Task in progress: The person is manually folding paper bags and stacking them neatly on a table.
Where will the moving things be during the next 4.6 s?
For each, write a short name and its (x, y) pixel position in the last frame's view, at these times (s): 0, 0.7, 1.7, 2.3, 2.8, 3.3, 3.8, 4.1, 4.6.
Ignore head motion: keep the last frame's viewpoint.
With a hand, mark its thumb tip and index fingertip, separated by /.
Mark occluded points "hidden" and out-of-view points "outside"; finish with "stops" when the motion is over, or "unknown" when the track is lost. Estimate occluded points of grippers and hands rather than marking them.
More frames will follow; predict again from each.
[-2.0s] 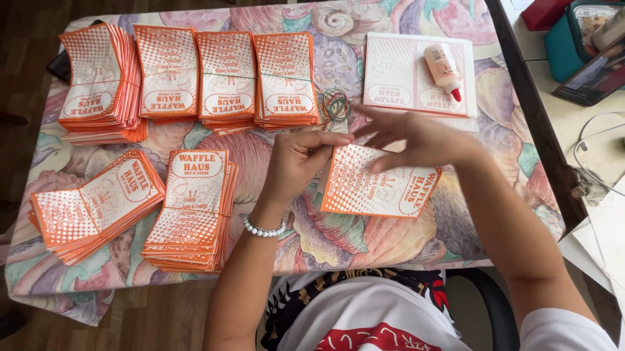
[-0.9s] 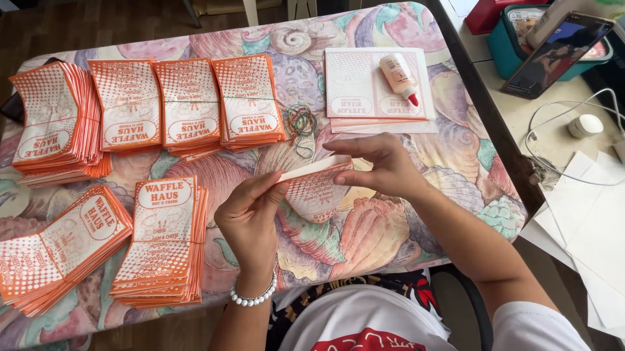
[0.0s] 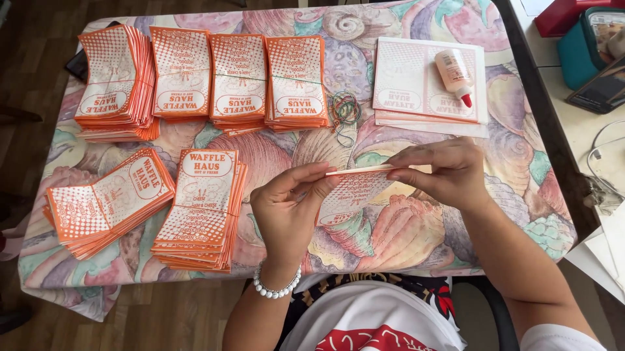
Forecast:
folded orange and white paper bag: (353, 191) (355, 194) (360, 173) (364, 188) (362, 190) (353, 189) stops
left hand: (338, 179)/(325, 164) (342, 180)/(330, 164) (318, 180)/(311, 174) (307, 205)/(310, 196) (311, 218)/(301, 200) (321, 207)/(324, 185) (319, 209)/(327, 183) (325, 219)/(325, 184) (325, 219)/(321, 182)
right hand: (388, 177)/(393, 167) (384, 177)/(392, 175) (337, 193)/(339, 191) (344, 209)/(348, 209) (334, 217)/(339, 213) (338, 224)/(335, 218) (359, 218)/(352, 219) (358, 217)/(351, 221) (331, 201)/(324, 191)

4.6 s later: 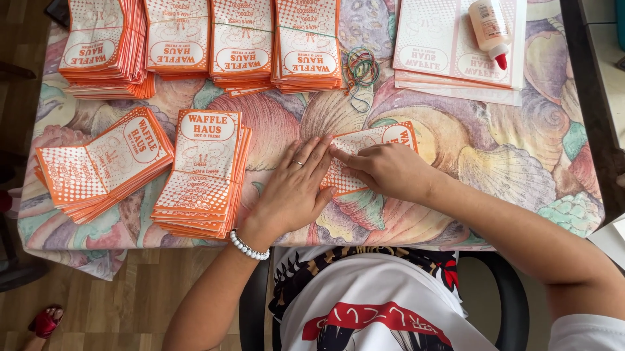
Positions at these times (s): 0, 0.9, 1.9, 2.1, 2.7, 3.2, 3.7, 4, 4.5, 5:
folded orange and white paper bag: (367, 156) (368, 159) (369, 158) (369, 165) (251, 94) (209, 127) (204, 139) (199, 136) (194, 149) (192, 142)
rubber-banded bundle of orange paper bags: (202, 174) (202, 174) (202, 174) (202, 174) (213, 186) (203, 195) (200, 200) (196, 199) (199, 198) (201, 187)
left hand: (337, 189)/(335, 149) (336, 191)/(331, 148) (336, 194)/(334, 133) (332, 199)/(330, 150) (208, 184)/(205, 184) (178, 189)/(179, 194) (207, 192)/(204, 192) (207, 200)/(204, 202) (211, 195)/(208, 198) (223, 187)/(222, 187)
right hand: (346, 170)/(338, 158) (388, 142)/(382, 126) (406, 138)/(404, 112) (398, 147)/(403, 119) (269, 53)/(278, 53) (216, 93)/(244, 84) (201, 108)/(207, 97) (192, 106)/(195, 88) (221, 195)/(166, 102) (224, 182)/(185, 100)

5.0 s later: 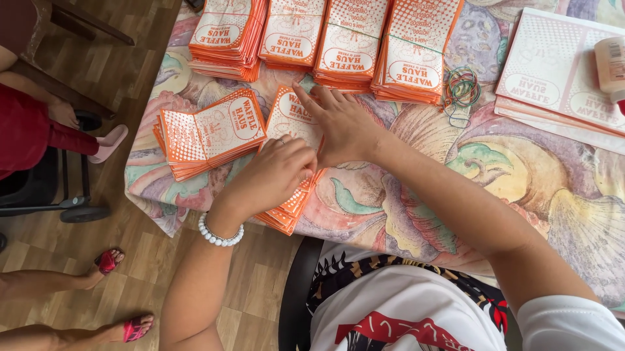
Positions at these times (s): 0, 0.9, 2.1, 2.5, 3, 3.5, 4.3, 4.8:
folded orange and white paper bag: (292, 127) (295, 163) stops
unfolded white printed paper sheets: (564, 68) (564, 68) (569, 55) (566, 53) (561, 54) (571, 53) (517, 98) (529, 101)
left hand: (315, 174)/(311, 174) (383, 211)/(379, 207) (515, 91)/(515, 94) (521, 85)/(518, 89) (529, 84)/(524, 78) (545, 72)/(530, 72) (519, 53)/(497, 60) (531, 60)/(522, 45)
right hand: (310, 170)/(295, 87) (457, 111)/(450, 94) (563, 100)/(556, 92) (549, 100)/(553, 94) (553, 97)/(557, 92) (559, 93)/(565, 92) (546, 149)/(555, 139) (587, 91)/(617, 81)

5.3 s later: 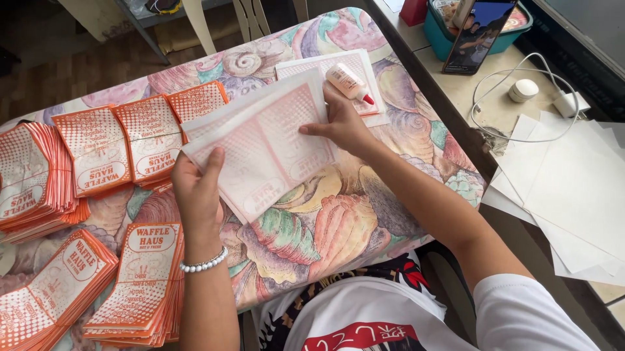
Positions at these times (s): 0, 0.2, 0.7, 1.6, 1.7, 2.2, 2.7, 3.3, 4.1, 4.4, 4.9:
unfolded white printed paper sheets: (266, 146) (256, 150) (269, 164) (274, 158) (275, 159) (275, 159) (277, 155) (277, 148) (278, 150) (279, 150) (261, 156)
left hand: (222, 147)/(216, 136) (211, 165)/(203, 159) (212, 179)/(207, 172) (213, 183)/(219, 174) (212, 183)/(217, 172) (214, 184)/(218, 174) (214, 183)/(220, 173) (214, 181)/(219, 170) (212, 181)/(217, 171) (211, 181)/(216, 172) (212, 182)/(220, 177)
right hand: (297, 137)/(302, 103) (295, 148)/(302, 111) (300, 154)/(311, 124) (310, 150)/(327, 99) (311, 148)/(329, 98) (310, 149)/(330, 96) (314, 151)/(322, 116) (311, 148)/(320, 130) (311, 151)/(321, 136) (314, 152)/(322, 136) (257, 158)/(253, 118)

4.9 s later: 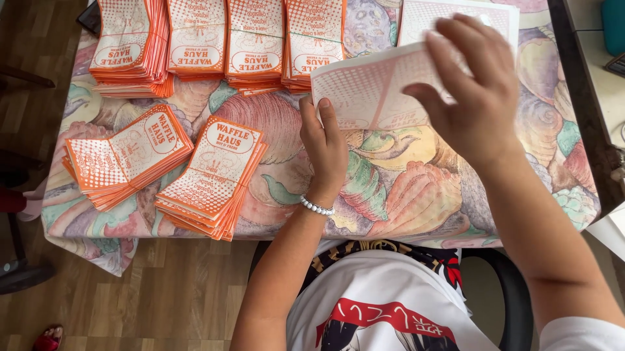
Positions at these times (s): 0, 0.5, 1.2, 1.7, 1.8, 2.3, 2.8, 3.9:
unfolded white printed paper sheets: (383, 92) (361, 126) (400, 176) stops
left hand: (322, 103)/(326, 101) (323, 138)/(331, 144) (333, 135)/(339, 130) (338, 135)/(347, 135) (342, 136)/(351, 135) (340, 142)/(350, 142) (344, 142)/(346, 144) (319, 143)/(324, 145)
right hand: (403, 89)/(429, 36) (398, 73)/(391, 83) (379, 127)/(377, 125) (391, 130)/(389, 134) (391, 132)/(392, 137) (386, 137)/(386, 138) (385, 138)/(383, 139) (381, 140)/(373, 137)

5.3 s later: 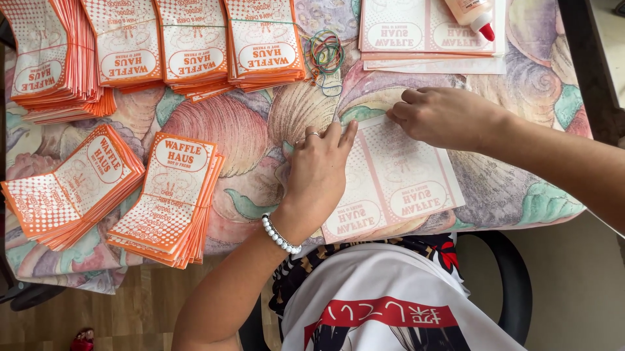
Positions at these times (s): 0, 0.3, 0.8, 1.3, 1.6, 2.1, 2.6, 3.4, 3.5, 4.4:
unfolded white printed paper sheets: (378, 175) (379, 176) (379, 176) (380, 173) (380, 170) (382, 172) (383, 170) (391, 186) (387, 187) (359, 195)
left hand: (331, 159)/(351, 124) (334, 155)/(356, 122) (339, 152)/(360, 122) (346, 146)/(368, 122) (366, 139)/(377, 118) (372, 135)/(384, 116) (387, 119)/(387, 114) (349, 144)/(345, 140) (337, 155)/(332, 145) (295, 172)/(297, 150)
right hand: (406, 121)/(414, 121) (410, 123)/(395, 117) (406, 125)/(393, 117) (424, 111)/(428, 113) (429, 116)/(437, 113) (435, 110)/(406, 109) (466, 109)/(433, 99) (377, 105)/(374, 94) (358, 108)/(354, 100) (305, 139)/(301, 131)

